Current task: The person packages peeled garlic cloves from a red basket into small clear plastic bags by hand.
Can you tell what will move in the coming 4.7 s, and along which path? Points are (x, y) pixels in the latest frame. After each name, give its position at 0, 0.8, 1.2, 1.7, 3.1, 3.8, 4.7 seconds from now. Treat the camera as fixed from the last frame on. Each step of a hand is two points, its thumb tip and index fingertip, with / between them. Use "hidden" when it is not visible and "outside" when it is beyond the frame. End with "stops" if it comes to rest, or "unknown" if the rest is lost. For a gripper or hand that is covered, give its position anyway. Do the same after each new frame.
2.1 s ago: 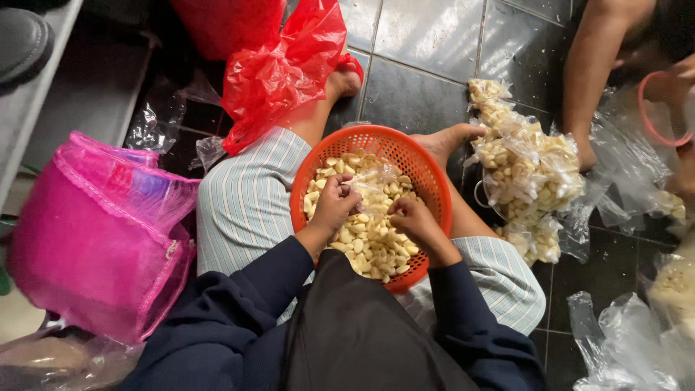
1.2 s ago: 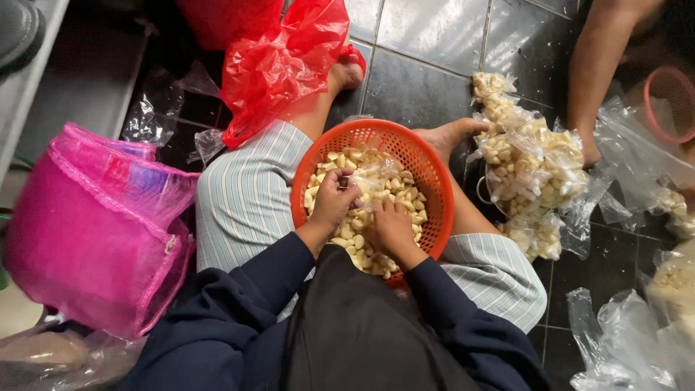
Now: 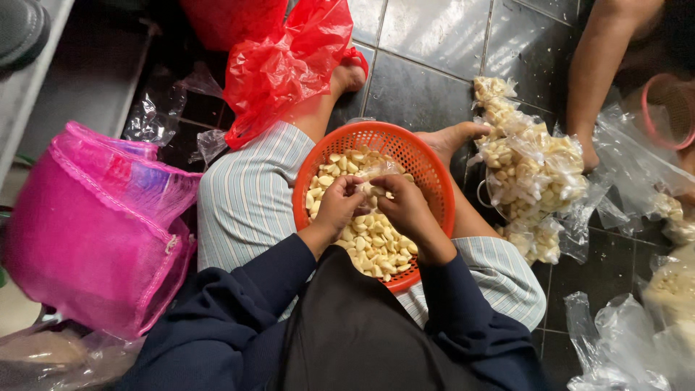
small clear plastic bag of garlic: (375, 179) (375, 186) (376, 189) (377, 193) (371, 191) (378, 195) (397, 196)
left hand: (366, 195)/(362, 181) (358, 193)/(357, 177) (361, 194)/(356, 178) (361, 198)/(359, 180) (357, 197)/(357, 178) (360, 198)/(360, 178) (378, 209)/(367, 169)
right hand: (378, 198)/(371, 181) (372, 219)/(381, 204) (359, 237)/(363, 211) (386, 212)/(389, 197) (375, 204)/(380, 185) (392, 206)/(398, 198) (421, 183)/(418, 178)

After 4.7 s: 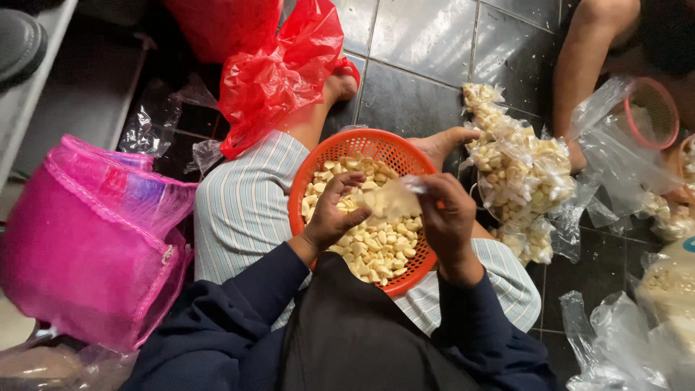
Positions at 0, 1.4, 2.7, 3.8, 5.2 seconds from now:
small clear plastic bag of garlic: (391, 200) (351, 166) (358, 202) (358, 216) (359, 241)
left hand: (373, 214)/(361, 174) (349, 178)/(357, 175) (337, 199)/(341, 196) (350, 215)/(353, 210) (357, 207)/(368, 206)
right hand: (415, 187)/(411, 182) (369, 220)/(358, 218) (369, 218)/(380, 212) (372, 208)/(375, 207) (378, 212)/(382, 214)

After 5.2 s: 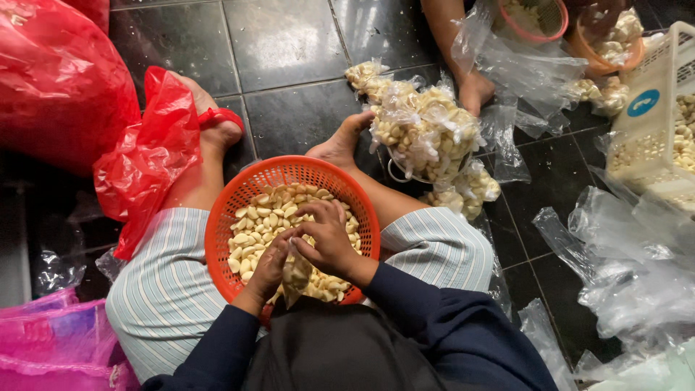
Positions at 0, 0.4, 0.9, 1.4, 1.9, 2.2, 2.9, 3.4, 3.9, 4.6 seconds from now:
small clear plastic bag of garlic: (295, 272) (302, 257) (325, 226) (466, 187) (473, 181) stops
small clear plastic bag: hidden hidden hidden hidden hidden hidden (521, 176) (295, 279) (287, 285) (273, 285)
red basket of peeled garlic: (292, 237) (292, 237) (292, 237) (292, 237) (292, 237) (292, 237) (292, 237) (286, 230) (270, 237) (259, 236)
left hand: (282, 240)/(297, 232) (297, 238)/(306, 240) (299, 243)/(285, 215) (300, 245)/(296, 232) (300, 244)/(298, 233) (301, 247)/(300, 237) (296, 290)/(297, 277) (300, 316)/(293, 298) (296, 318)/(286, 302) (279, 325)/(278, 302)
right hand: (293, 239)/(297, 239) (303, 233)/(306, 236) (343, 206)/(343, 205) (452, 166)/(455, 164) (485, 226)/(498, 223) (487, 254)/(493, 248) (504, 215)/(510, 211) (320, 285)/(314, 272) (308, 302)/(307, 286) (306, 293)/(304, 288)

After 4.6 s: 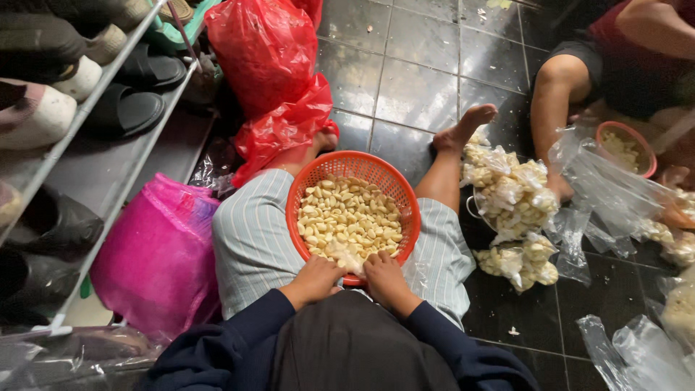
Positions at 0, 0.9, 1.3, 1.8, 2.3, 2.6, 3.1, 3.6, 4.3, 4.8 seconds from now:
small clear plastic bag: (347, 258) (358, 251) (364, 255) (368, 269) (354, 231) (339, 227) (368, 198) (362, 204) (365, 217) (365, 186)
red basket of peeled garlic: (353, 217) (371, 212) (375, 215) (371, 228) (368, 213) stops
left hand: (340, 291)/(345, 274) (360, 286)/(360, 270) (353, 268)/(352, 265) (360, 291)/(367, 285) (349, 219)/(342, 208) (298, 189)/(289, 192) (377, 232)/(377, 225) (359, 228)/(355, 227) (331, 208)/(325, 204) (358, 207)/(354, 198)
right hand: (369, 278)/(369, 273) (380, 279)/(380, 268) (386, 282)/(384, 270) (377, 291)/(390, 290) (366, 250)/(358, 244) (379, 251)/(379, 246) (371, 219)/(382, 224) (373, 230)/(374, 233) (412, 214)/(405, 212) (366, 217)/(372, 205)

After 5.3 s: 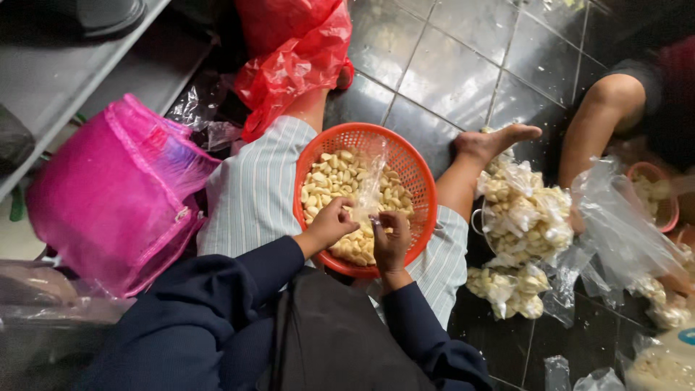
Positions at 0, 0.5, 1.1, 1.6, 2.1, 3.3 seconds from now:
small clear plastic bag: (369, 190) (362, 191) (374, 203) (352, 188) (370, 197) (367, 198)
left hand: (361, 226)/(354, 205) (372, 227)/(370, 226) (359, 207)/(358, 202) (333, 187)/(331, 184) (353, 218)/(355, 210) (351, 205)/(346, 194)
right hand: (372, 215)/(382, 213) (376, 231)/(376, 226) (370, 222)/(367, 224) (333, 250)/(347, 221) (371, 213)/(378, 210) (379, 227)/(388, 214)

